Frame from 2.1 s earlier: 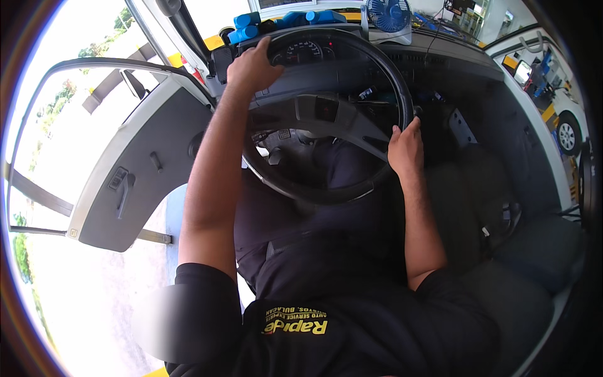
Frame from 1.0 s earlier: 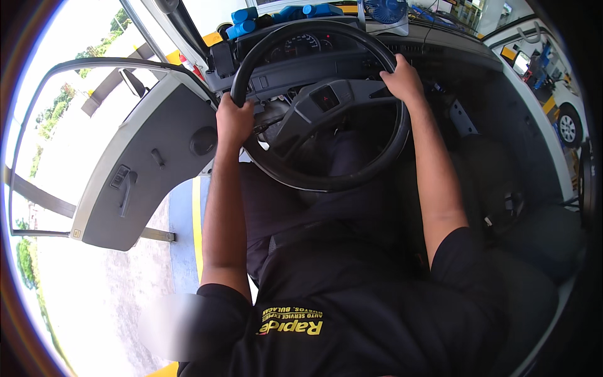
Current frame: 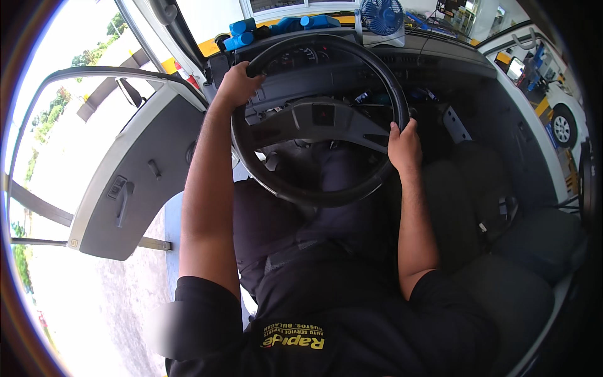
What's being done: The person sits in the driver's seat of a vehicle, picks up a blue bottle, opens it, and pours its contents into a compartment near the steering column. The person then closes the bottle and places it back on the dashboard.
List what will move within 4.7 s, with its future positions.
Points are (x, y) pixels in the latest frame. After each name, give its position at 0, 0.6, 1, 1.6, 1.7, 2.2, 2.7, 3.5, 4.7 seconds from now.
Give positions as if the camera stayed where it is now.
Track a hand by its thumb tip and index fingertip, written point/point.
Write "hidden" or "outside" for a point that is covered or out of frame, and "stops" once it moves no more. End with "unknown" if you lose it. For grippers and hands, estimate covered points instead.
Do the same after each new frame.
left hand: (263, 78)/(254, 77) (257, 91)/(250, 94) (253, 91)/(248, 96) (248, 97)/(247, 100) (249, 98)/(248, 100) (247, 97)/(245, 102) (245, 98)/(244, 104) (246, 98)/(243, 106) (240, 100)/(237, 108)
right hand: (393, 124)/(406, 123) (392, 107)/(402, 98) (392, 106)/(401, 97) (391, 103)/(398, 94) (391, 102)/(398, 94) (391, 104)/(401, 96) (391, 103)/(401, 94) (392, 104)/(400, 95) (385, 106)/(396, 98)

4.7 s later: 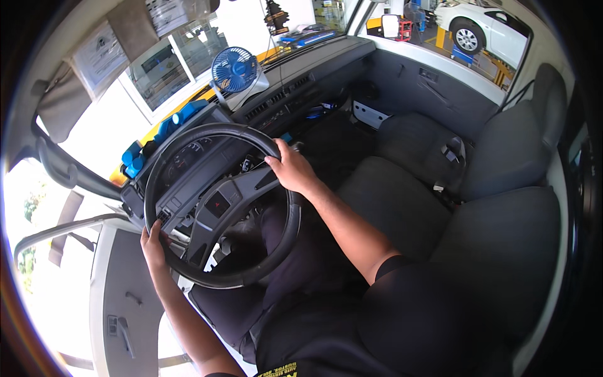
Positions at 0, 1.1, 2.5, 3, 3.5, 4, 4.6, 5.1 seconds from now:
left hand: (157, 219)/(159, 226) (173, 167)/(162, 171) (169, 170)/(157, 171) (168, 171)/(156, 173) (164, 173)/(152, 178) (165, 174)/(155, 181) (172, 162)/(162, 171) (171, 127)/(166, 149)
right hand: (269, 157)/(277, 141) (218, 133)/(215, 120) (216, 134)/(214, 122) (215, 135)/(212, 122) (215, 139)/(210, 123) (217, 141)/(211, 122) (219, 136)/(217, 121) (180, 187)/(180, 181)

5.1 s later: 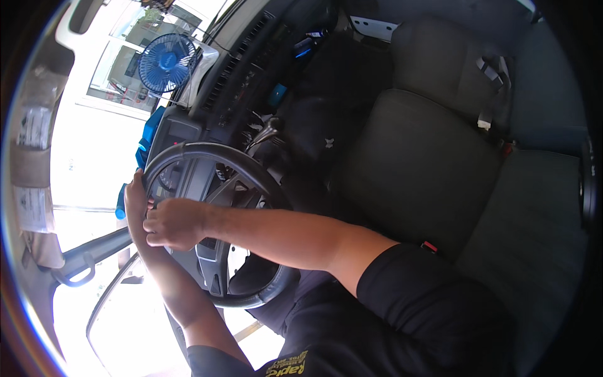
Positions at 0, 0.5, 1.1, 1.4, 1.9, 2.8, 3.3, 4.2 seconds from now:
black steering wheel: (221, 226) (216, 229) (229, 221) (232, 216) stops
thin black cable: (209, 45) (209, 45) (209, 45) (197, 60) (238, 78) (186, 58) (186, 32) (151, 54)
right hand: (166, 241)/(161, 237) (172, 238)/(165, 232) (219, 55)/(228, 37) (216, 76)/(217, 78) (257, 108)/(257, 111) (195, 57)/(196, 57) (188, 23)/(189, 21) (155, 38)/(157, 14)

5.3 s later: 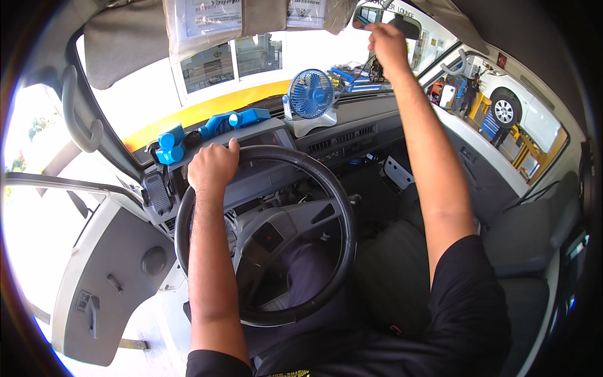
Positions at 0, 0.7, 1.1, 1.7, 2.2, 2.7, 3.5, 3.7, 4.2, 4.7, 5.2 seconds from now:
black steering wheel: (266, 236) (260, 236) (263, 235) (263, 235) (263, 235) (263, 235) (225, 244) (224, 245) (232, 244) (240, 244) (232, 243)
thin black cable: (369, 28) (430, 131) (409, 177) (414, 182) (406, 219) (360, 198) (291, 183) (295, 181) (292, 181) (292, 185) (295, 180)
left hand: (234, 140)/(218, 157) (229, 140)/(212, 155) (388, 196)/(375, 169) (417, 220)/(406, 209) (407, 218)/(400, 225) (245, 136)/(234, 134) (174, 147)/(172, 171) (171, 147)/(172, 169) (183, 147)/(180, 170) (188, 150)/(187, 175) (178, 148)/(177, 173)
right hand: (369, 28)/(363, 27) (429, 126)/(429, 128) (416, 136)/(405, 127) (443, 177)/(437, 170) (413, 206)/(411, 200) (362, 199)/(362, 194) (290, 182)/(295, 179) stops

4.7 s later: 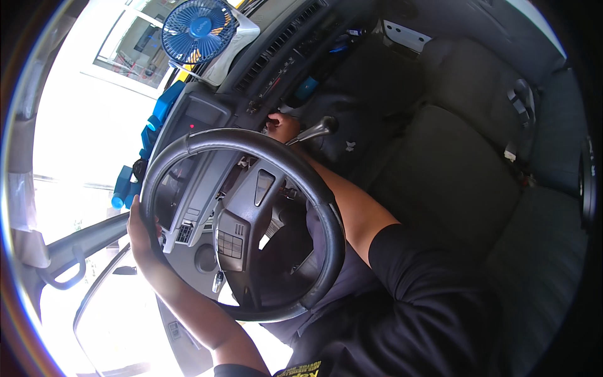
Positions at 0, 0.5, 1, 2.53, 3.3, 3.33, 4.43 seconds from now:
black steering wheel: (241, 226) (235, 229) (233, 231) (241, 225) (259, 210) stops
left hand: (134, 195)/(151, 210) (129, 197)/(144, 216) (129, 199)/(143, 216) (135, 188)/(150, 204) (146, 188)/(154, 178) (145, 187)/(154, 177) (148, 189)/(151, 174)
right hand: (266, 124)/(268, 119) (266, 121)/(267, 119) (266, 121)/(268, 119) (265, 116)/(272, 117) (258, 181)/(252, 170) (258, 181)/(252, 171) (300, 163)/(295, 157)

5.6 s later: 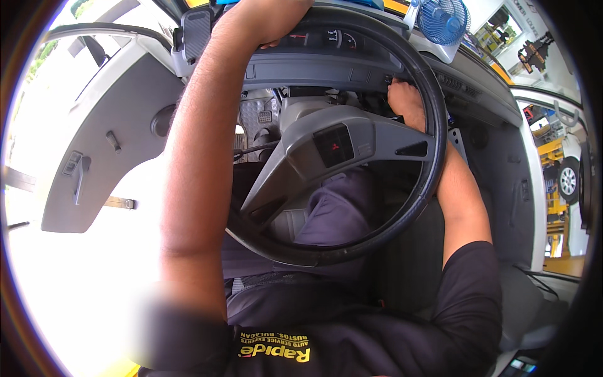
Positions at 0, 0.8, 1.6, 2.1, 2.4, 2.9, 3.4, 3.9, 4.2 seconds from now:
small blue fan with white base: (441, 19) (441, 19) (441, 19) (441, 19) (441, 19) (451, 19) stops
left hand: (295, 7)/(294, 6) (283, 17)/(293, 10) (294, 2)/(268, 38) (295, 1)/(268, 39) (296, 0)/(269, 38) (298, 0)/(271, 36) (300, 4)/(273, 30) (289, 15)/(283, 16) (294, 11)/(276, 25)
right hand: (394, 84)/(397, 82) (452, 68)/(460, 61) (453, 51)/(458, 51) (453, 54)/(460, 50) (454, 43)/(468, 40) (453, 45)/(472, 35) (450, 39)/(480, 21) (439, 35)/(462, 1) (440, 36)/(464, 1)

